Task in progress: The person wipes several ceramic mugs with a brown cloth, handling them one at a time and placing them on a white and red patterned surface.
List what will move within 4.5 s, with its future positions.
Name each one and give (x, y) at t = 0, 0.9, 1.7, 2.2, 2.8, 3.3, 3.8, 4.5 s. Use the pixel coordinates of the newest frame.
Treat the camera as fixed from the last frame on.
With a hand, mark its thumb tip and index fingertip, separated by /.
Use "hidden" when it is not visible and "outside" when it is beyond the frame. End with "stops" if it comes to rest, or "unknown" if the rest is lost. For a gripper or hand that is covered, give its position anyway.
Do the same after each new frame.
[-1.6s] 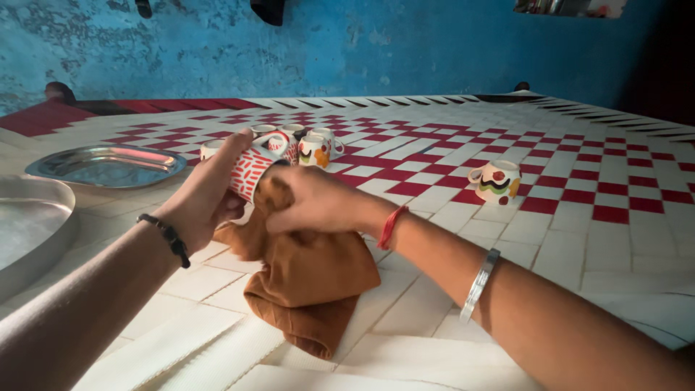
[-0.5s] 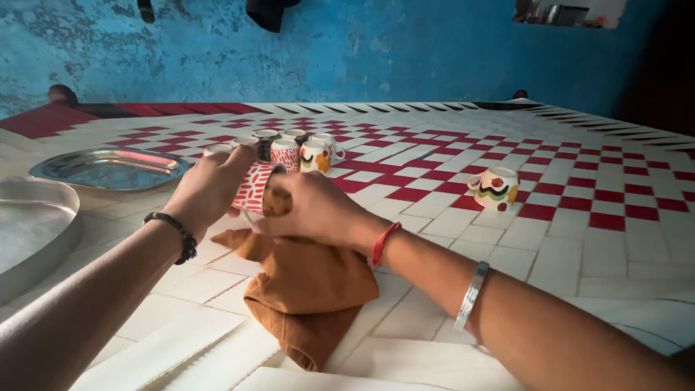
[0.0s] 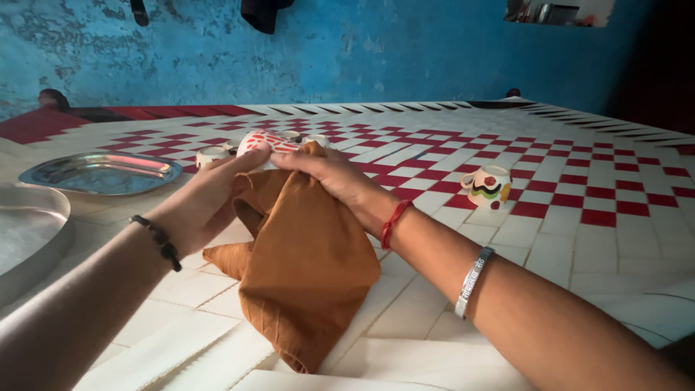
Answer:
white mug with red dashes: (266, 148) (259, 150) (259, 159) (254, 160) (243, 153) (271, 146) (335, 139) (485, 153)
brown cloth: (304, 261) (309, 264) (306, 265) (304, 267) (302, 277) (300, 270) stops
left hand: (259, 148)/(273, 161) (252, 142)/(265, 148) (274, 187)/(261, 136) (269, 183)/(264, 139) (262, 174)/(236, 132) (260, 147)/(271, 150) (316, 139)/(315, 151) (457, 151)/(452, 158)
right hand: (278, 156)/(277, 167) (280, 183)/(283, 183) (285, 154)/(292, 147) (269, 155)/(278, 148) (263, 193)/(281, 185) (269, 164)/(286, 121) (317, 155)/(318, 121) (462, 166)/(473, 140)

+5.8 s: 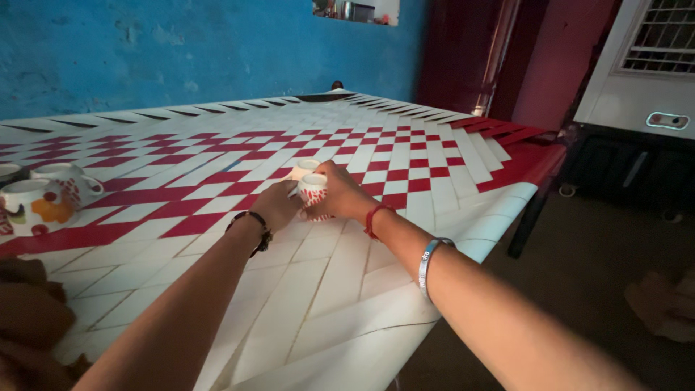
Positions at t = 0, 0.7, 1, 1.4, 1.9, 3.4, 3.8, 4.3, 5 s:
white mug with red dashes: (315, 195) (271, 205) stops
brown cloth: (27, 320) (27, 320) (27, 320) (37, 368) (40, 364) (46, 379) outside outside outside
left hand: (302, 199)/(300, 189) (2, 264)/outside outside outside outside outside outside outside outside
right hand: (303, 218)/(316, 175) (16, 254)/(31, 220) outside outside outside outside outside outside outside

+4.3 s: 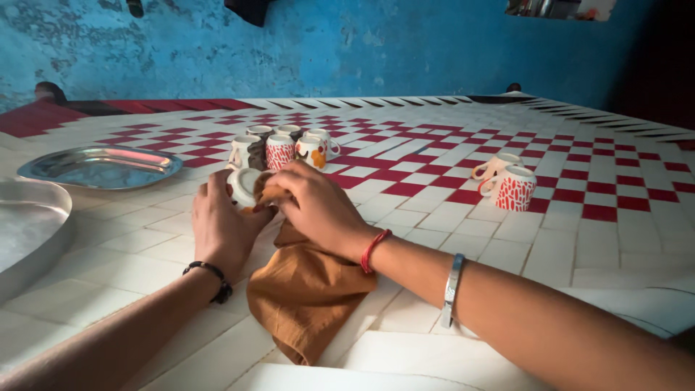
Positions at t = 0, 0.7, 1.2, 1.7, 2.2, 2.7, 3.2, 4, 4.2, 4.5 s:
brown cloth: (307, 285) (303, 288) (304, 286) (303, 288) (307, 285) (303, 284) (305, 283) (315, 272) (314, 276) (312, 279)
white mug with orange and green fruit print: (245, 189) (242, 187) (260, 193) (249, 190) (258, 189) (262, 196) (238, 181) (288, 198) (262, 196) (277, 192)
left hand: (270, 212)/(233, 174) (265, 206)/(227, 173) (277, 213)/(250, 167) (271, 210)/(239, 165) (282, 209)/(246, 166) (278, 216)/(257, 163) (271, 197)/(223, 170) (302, 222)/(290, 166) (281, 211)/(256, 163) (290, 213)/(268, 162)
right hand: (281, 202)/(268, 188) (281, 202)/(269, 191) (281, 185)/(270, 172) (268, 206)/(255, 192) (283, 184)/(271, 169) (278, 188)/(264, 170) (274, 195)/(267, 183) (298, 156)/(297, 143) (269, 189)/(260, 181) (288, 161)/(290, 149)

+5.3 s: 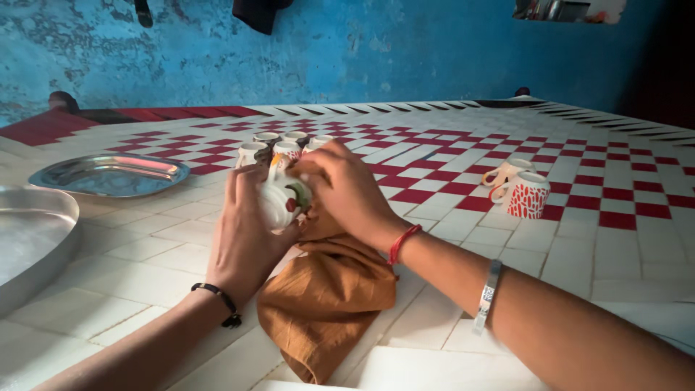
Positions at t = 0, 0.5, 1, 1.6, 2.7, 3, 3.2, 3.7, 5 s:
white mug with orange and green fruit print: (282, 198) (257, 187) (257, 179) (280, 184) (267, 190) (249, 179) (248, 182) (267, 167) (275, 171)
left hand: (298, 218)/(262, 171) (287, 204)/(236, 168) (260, 174)/(247, 184) (263, 155)/(286, 195) (246, 162)/(256, 209) (228, 153)/(241, 198) (228, 152)/(240, 197) (254, 158)/(268, 156) (274, 171)/(284, 169)
right hand: (305, 176)/(298, 162) (279, 197)/(266, 184) (281, 166)/(277, 134) (304, 177)/(306, 172) (285, 187)/(290, 172) (278, 199)/(269, 179) (286, 215)/(268, 187) (291, 195)/(269, 172) (298, 203)/(293, 185)

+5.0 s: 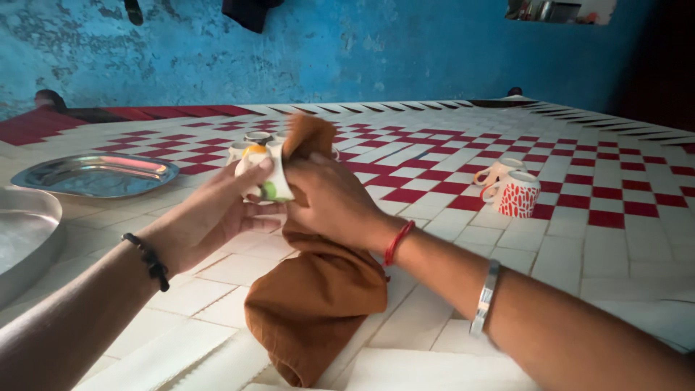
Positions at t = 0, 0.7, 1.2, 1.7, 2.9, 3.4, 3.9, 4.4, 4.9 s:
brown cloth: (313, 282) (313, 281) (310, 292) (313, 282) (316, 278) (311, 296) (312, 303) (316, 295) (314, 290)
white mug with orange and green fruit print: (266, 171) (263, 174) (255, 183) (260, 172) (236, 171) (262, 198) (265, 192) stops
left hand: (265, 170)/(276, 168) (267, 207)/(270, 152) (244, 150)/(268, 199) (262, 197)/(268, 166) (250, 181)/(239, 160) (282, 219)/(266, 134) (272, 214)/(261, 151) (283, 213)/(266, 158) (289, 215)/(268, 163)
right hand: (290, 202)/(284, 184) (279, 212)/(264, 179) (285, 206)/(269, 191) (278, 203)/(260, 187) (296, 167)/(301, 161) (263, 182)/(264, 171) (248, 212)/(253, 180) (279, 179)/(280, 170) (280, 174)/(283, 161)

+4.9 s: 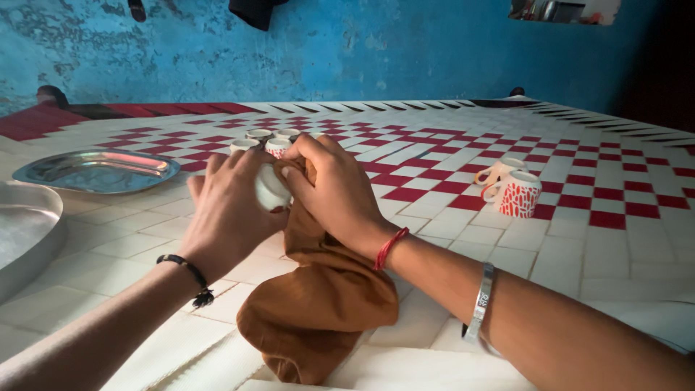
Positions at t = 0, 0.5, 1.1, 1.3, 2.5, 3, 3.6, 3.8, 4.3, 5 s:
brown cloth: (317, 288) (316, 294) (318, 295) (315, 291) (317, 284) (315, 283) (300, 251) (275, 261) (279, 280) (275, 281)
white mug with orange and green fruit print: (273, 187) (266, 194) (255, 184) (271, 193) (239, 168) (271, 143) (312, 143) (305, 149) (275, 196) (285, 176)
left hand: (292, 213)/(271, 160) (286, 212)/(267, 166) (276, 203)/(260, 152) (290, 213)/(272, 163) (269, 173)/(219, 142) (246, 123)/(263, 146) (210, 135)/(204, 163) (211, 109)/(208, 124) (259, 140)/(256, 153) (261, 153)/(264, 142)
right hand: (284, 171)/(286, 159) (266, 175)/(271, 161) (263, 186)/(265, 172) (279, 169)/(279, 156) (277, 164)/(275, 152) (266, 164)/(286, 121) (324, 127)/(330, 124) (315, 132)/(328, 132) (265, 219)/(270, 152) (264, 191)/(290, 138)

